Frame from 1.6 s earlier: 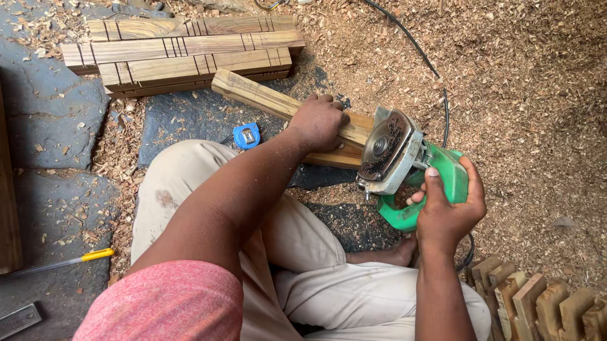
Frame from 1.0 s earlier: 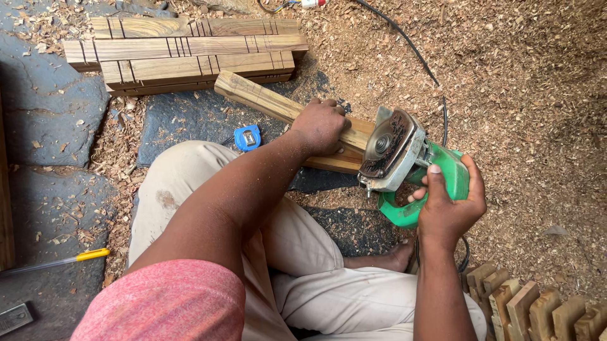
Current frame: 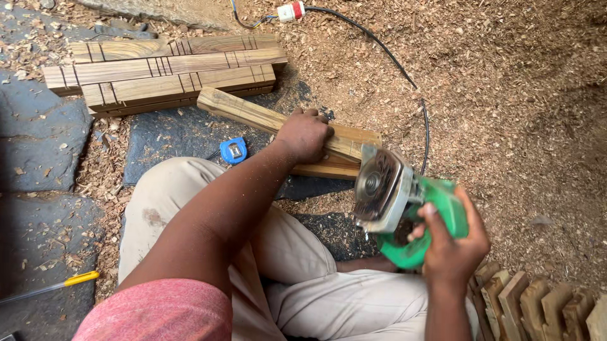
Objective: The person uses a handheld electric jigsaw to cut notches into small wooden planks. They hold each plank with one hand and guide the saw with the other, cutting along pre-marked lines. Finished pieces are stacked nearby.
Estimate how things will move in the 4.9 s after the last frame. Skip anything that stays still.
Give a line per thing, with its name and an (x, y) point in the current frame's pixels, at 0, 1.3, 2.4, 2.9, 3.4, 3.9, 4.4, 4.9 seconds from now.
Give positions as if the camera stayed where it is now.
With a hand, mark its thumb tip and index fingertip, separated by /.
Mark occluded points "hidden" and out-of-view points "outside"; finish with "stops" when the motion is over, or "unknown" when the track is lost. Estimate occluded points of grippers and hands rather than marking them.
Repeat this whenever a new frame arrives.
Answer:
green handheld power saw: (406, 207) (452, 194) (485, 227) (409, 212) (391, 194) (393, 185) (392, 176) (391, 173)
pale yellowish wooden plank: (285, 126) (286, 120) (327, 142) (277, 127) stops
left hand: (324, 155)/(324, 140) (314, 137)/(320, 122) (331, 148)/(332, 137) (308, 151)/(304, 133) (312, 151)/(311, 134) stops
right hand: (429, 203)/(455, 183) (480, 188)/(503, 174) (511, 223)/(533, 211) (426, 210)/(448, 187) (407, 195)/(427, 179) (408, 184)/(430, 168) (409, 177)/(432, 161) (408, 172)/(432, 156)

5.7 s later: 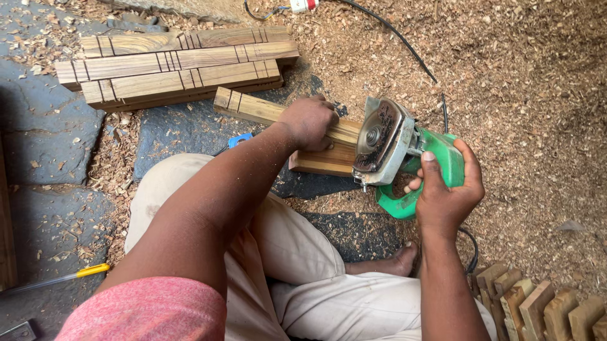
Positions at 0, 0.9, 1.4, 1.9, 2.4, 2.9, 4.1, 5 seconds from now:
green handheld power saw: (408, 156) (414, 110) (408, 196) (409, 161) (416, 121) (462, 176) (435, 219) (426, 210)
pale yellowish wooden plank: (294, 117) (293, 116) (294, 117) (290, 113) (288, 112) (299, 109) (196, 40) (203, 44)
left hand: (328, 146)/(327, 129) (325, 143)/(325, 127) (324, 142)/(326, 129) (325, 142)/(327, 127) (326, 136)/(324, 122) (306, 124)/(318, 110) (224, 56)/(205, 34) outside
right hand: (427, 154)/(453, 137) (438, 98)/(465, 80) (434, 201)/(459, 183) (432, 160)/(458, 144) (439, 108)/(466, 91) (497, 169)/(517, 153) (451, 203)/(465, 180) (433, 199)/(447, 177)

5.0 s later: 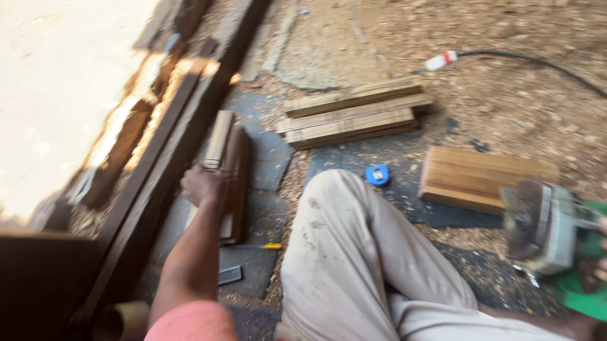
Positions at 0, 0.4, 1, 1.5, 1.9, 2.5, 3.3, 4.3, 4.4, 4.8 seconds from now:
green handheld power saw: (561, 239) (564, 242) (577, 226) (520, 206) (517, 202) (517, 197) (515, 190) (518, 170) (520, 164) (534, 144)
golden-brown streaked wooden plank: (214, 161) (359, 127) (409, 149) (395, 147) stops
left hand: (219, 170)/(205, 171) (357, 140)/(355, 123) (430, 170)/(432, 149) (435, 176)/(433, 159) stops
right hand: (565, 221)/(593, 201) (571, 224)/outside (599, 212)/outside (531, 207)/(570, 192) (533, 204)/(572, 187) (535, 198)/(575, 182) (534, 188)/(575, 173) (540, 163)/(583, 145) (542, 155)/(584, 137) (560, 126)/(603, 105)

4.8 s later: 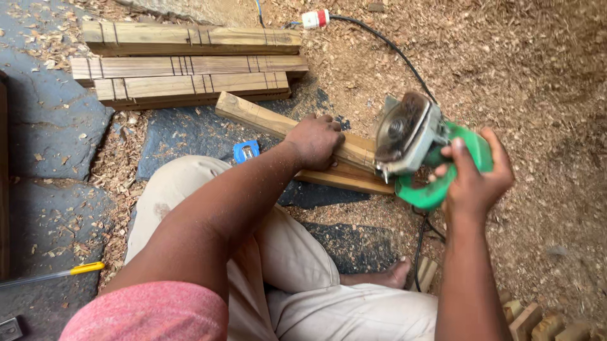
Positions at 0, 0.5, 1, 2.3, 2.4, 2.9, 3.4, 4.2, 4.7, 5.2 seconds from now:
green handheld power saw: (429, 150) (410, 216) (415, 183) (497, 228) (494, 228) (421, 228) (402, 206) (396, 200) (398, 192) (399, 181)
golden-brown streaked wooden plank: (296, 131) (293, 130) (291, 126) (344, 143) (339, 146) (297, 138) stops
left hand: (333, 164)/(334, 144) (332, 160)/(330, 143) (333, 159)/(331, 143) (351, 167)/(355, 133) (343, 173)/(354, 140) (317, 159)/(321, 134) (317, 162)/(320, 143) (317, 163)/(320, 147) stops
right hand: (455, 140)/(480, 124) (432, 221)/(456, 204) (437, 185)/(463, 171) (524, 226)/(548, 220) (522, 224)/(546, 217) (445, 225)/(463, 203) (413, 212)/(436, 198) (417, 203)/(442, 190) (418, 195)/(442, 182) (420, 181)/(445, 169)

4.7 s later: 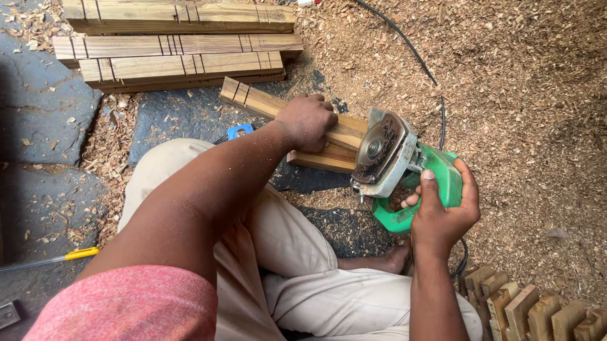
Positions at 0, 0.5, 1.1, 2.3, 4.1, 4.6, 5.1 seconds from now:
green handheld power saw: (405, 170) (406, 158) (433, 135) (420, 121) (410, 200) (408, 195) (406, 190)
golden-brown streaked wooden plank: (299, 117) (298, 117) (299, 112) (292, 107) (214, 47) (218, 42) (218, 42)
left hand: (321, 143)/(326, 126) (321, 144)/(326, 128) (317, 137)/(324, 124) (316, 133)/(320, 117) (224, 47)/(220, 22) (56, 169)/outside (21, 194)/outside
right hand: (427, 172)/(452, 158) (429, 158)/(455, 144) (462, 131)/(488, 113) (443, 112)/(470, 99) (421, 194)/(436, 176) unknown

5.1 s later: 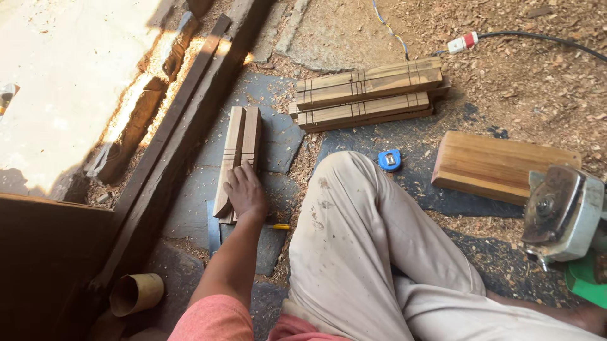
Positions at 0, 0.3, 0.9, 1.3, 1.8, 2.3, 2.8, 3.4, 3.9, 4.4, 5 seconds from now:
green handheld power saw: (581, 236) (581, 234) (596, 232) (595, 225) outside (554, 197) (552, 189) (544, 182) (545, 177) (545, 174) (548, 162)
darker brown wooden plank: (249, 159) (258, 157) (456, 130) (462, 136) (446, 137) (429, 134) (427, 138) (424, 139) stops
left hand: (254, 185)/(241, 161) (263, 174)/(250, 174) (407, 138)/(409, 129) (426, 150)/(441, 129) (462, 167)/(470, 148) (460, 168)/(467, 152) (462, 169)/(469, 153) (462, 171)/(469, 155) stops

